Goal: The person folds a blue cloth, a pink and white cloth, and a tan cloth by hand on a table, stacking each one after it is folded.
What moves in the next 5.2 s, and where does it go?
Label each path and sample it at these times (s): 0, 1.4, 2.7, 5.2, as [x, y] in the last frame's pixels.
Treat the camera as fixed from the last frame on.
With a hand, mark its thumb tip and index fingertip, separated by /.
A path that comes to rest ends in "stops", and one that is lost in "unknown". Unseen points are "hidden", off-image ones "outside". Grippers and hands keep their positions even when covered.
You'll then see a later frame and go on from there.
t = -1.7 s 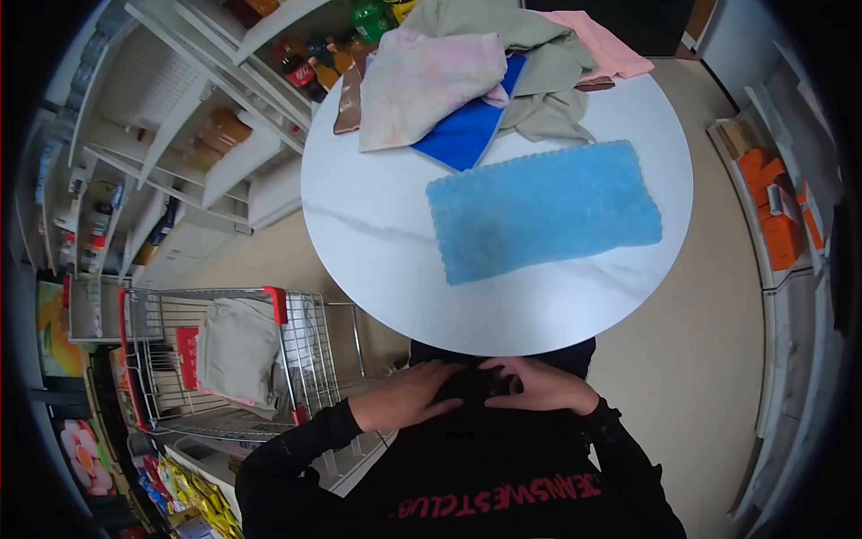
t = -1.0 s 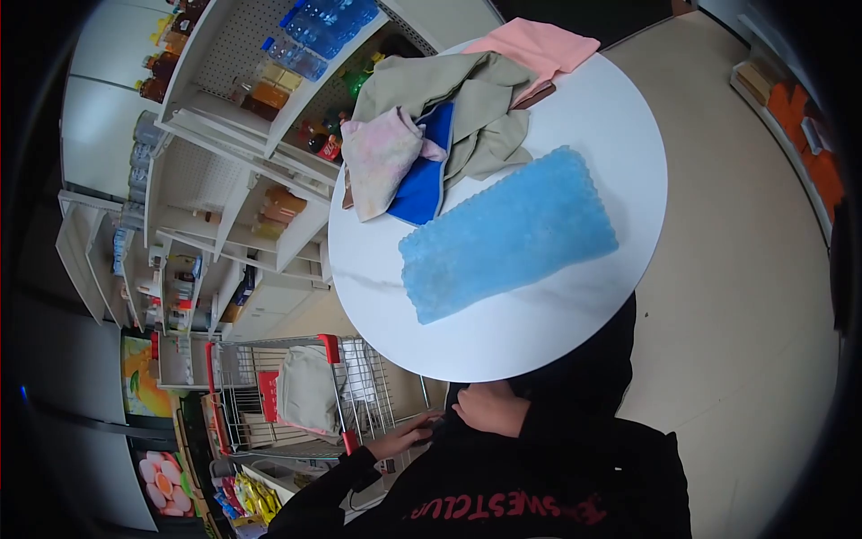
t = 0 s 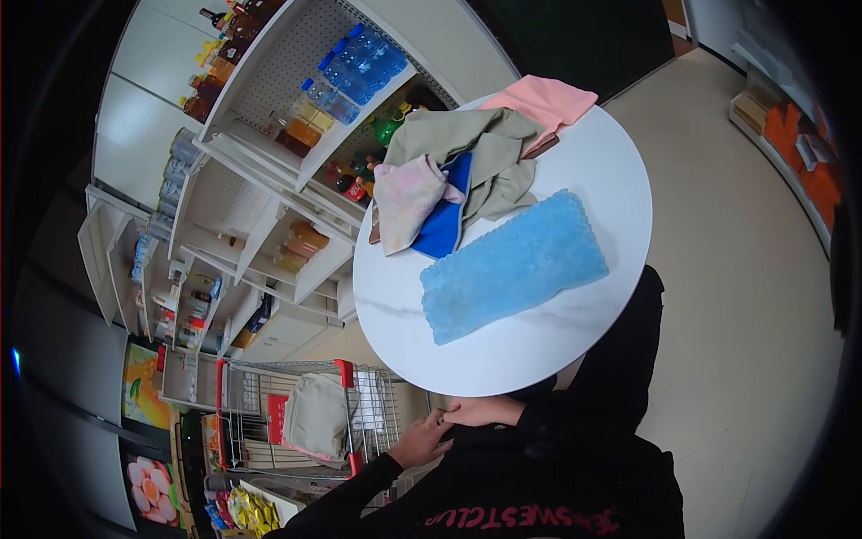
stained pink and white cloth: [408, 199] [408, 199] [387, 201] [397, 211]
left hand: [452, 445]/[451, 427] [448, 467]/[450, 449] [404, 173]/[403, 158] [440, 176]/[431, 156]
right hand: [442, 418]/[458, 418] [445, 447]/[458, 449] [423, 165]/[424, 160] unknown

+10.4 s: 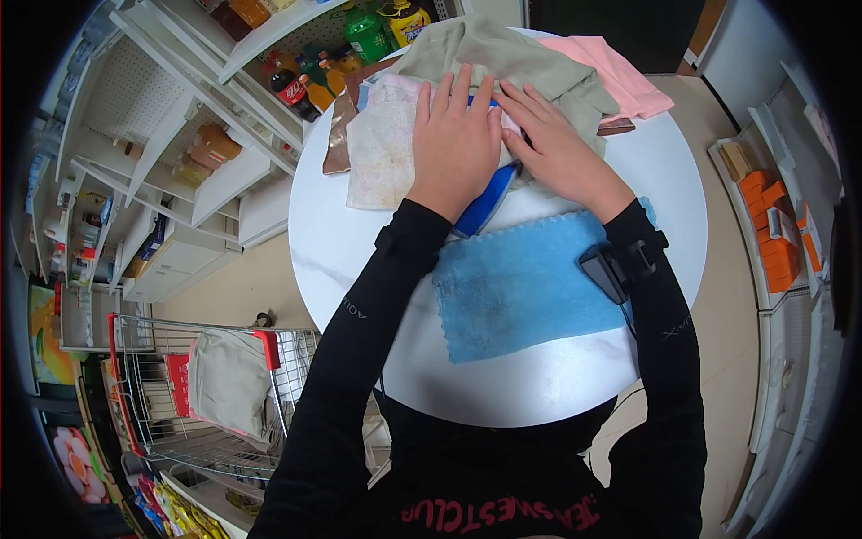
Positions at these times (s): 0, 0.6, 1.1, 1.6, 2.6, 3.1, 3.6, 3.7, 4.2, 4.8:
light blue cloth: [541, 283] [541, 283] [550, 283] [539, 336] [543, 314] [537, 311] [540, 310] [539, 310] [538, 317] [534, 339]
left hand: [497, 113]/[488, 79] [500, 106]/[497, 67] [478, 361]/[502, 327] [397, 322]/[408, 285] [415, 338]/[437, 312] [406, 350]/[440, 335] [403, 341]/[430, 326] [407, 344]/[433, 327] [442, 360]/[466, 320] [439, 385]/[470, 337]
right hand: [505, 133]/[498, 90] [632, 229]/[616, 193] [664, 333]/[668, 302] [707, 313]/[700, 293] [639, 369]/[632, 354] [633, 370]/[623, 358] [641, 368]/[629, 356] [638, 371]/[627, 360] [618, 388]/[615, 355] [561, 415]/[544, 374]

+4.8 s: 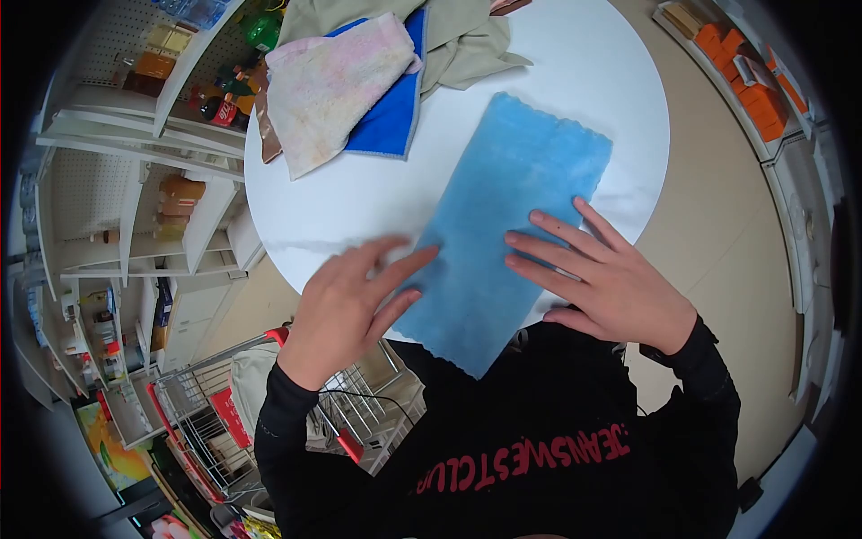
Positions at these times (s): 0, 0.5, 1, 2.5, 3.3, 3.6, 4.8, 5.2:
light blue cloth: [501, 229] [502, 238] [494, 282] [492, 218] [507, 198] [591, 69] [549, 7] [549, 7]
left hand: [415, 308]/[427, 248] [427, 343]/[462, 298] [449, 330]/[478, 295] [494, 244]/[476, 156] [441, 284]/[443, 250] [367, 209]/[369, 174] unknown
right hand: [561, 303]/[517, 259] [530, 335]/[491, 304] [539, 320]/[514, 287] [513, 258]/[495, 183] [527, 275]/[480, 225] [597, 120]/[565, 70] [498, 253]/[459, 244] [446, 63]/[405, 28]

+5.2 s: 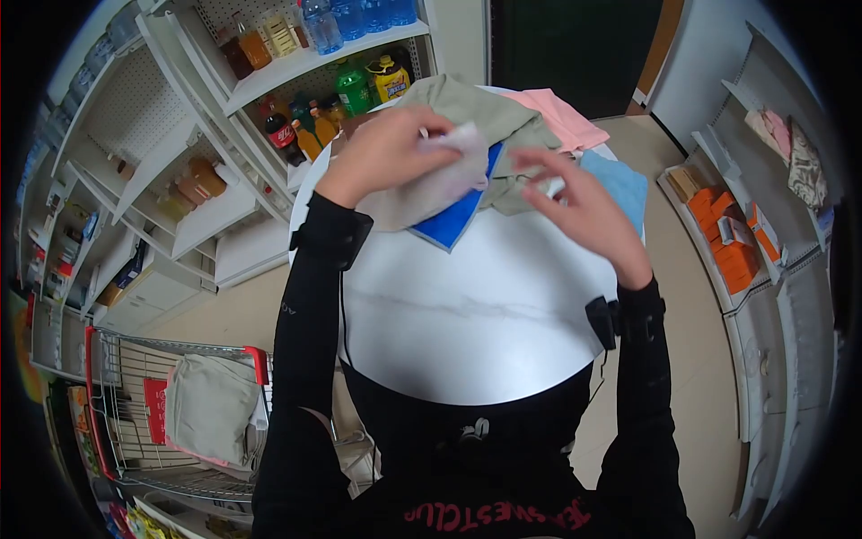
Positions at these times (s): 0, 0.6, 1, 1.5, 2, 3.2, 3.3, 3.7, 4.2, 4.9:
stained pink and white cloth: [424, 179] [433, 117] [468, 122] [470, 141] [465, 110] [475, 146] [476, 145] [474, 140] [485, 129] [476, 89]
left hand: [446, 156]/[446, 128] [402, 47]/[389, 24] [464, 74]/[454, 35] [481, 74]/[468, 45] [418, 40]/[409, 28] [461, 36]/[443, 35] [460, 40]/[444, 37] [452, 45]/[441, 36] [454, 57]/[457, 25] [419, 46]/[408, 26]
right hand: [526, 199]/[510, 165] [497, 42]/[488, 29] [483, 55]/[481, 39] [479, 45]/[480, 51] [532, 29]/[523, 38] [468, 37]/[479, 40] [472, 34]/[482, 37] [469, 37]/[478, 38] [489, 36]/[497, 32] [547, 17]/[545, 10]

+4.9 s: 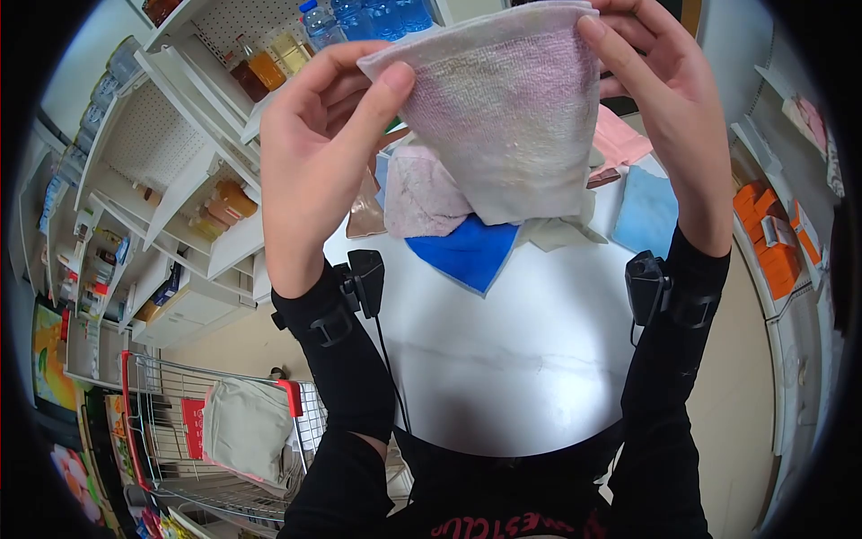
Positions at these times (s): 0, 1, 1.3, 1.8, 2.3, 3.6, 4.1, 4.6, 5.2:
stained pink and white cloth: [501, 115] [524, 386] [533, 391] [524, 399] [527, 388] [548, 388] [585, 332] [664, 212] [670, 206]
left hand: [411, 80]/[398, 50] [474, 453]/[489, 435] [490, 460]/[497, 437] [481, 391]/[483, 368] [493, 375]/[494, 341] [518, 372]/[526, 341] [567, 309]/[567, 292] [515, 252]/[518, 227] [484, 241]/[489, 225]
right hand: [586, 20]/[581, 9] [596, 445]/[590, 432] [590, 420]/[590, 407] [579, 375]/[574, 343] [573, 370]/[576, 325] [576, 369]/[577, 350] [635, 314]/[622, 290] [686, 197]/[686, 187] [687, 212]/[705, 178]

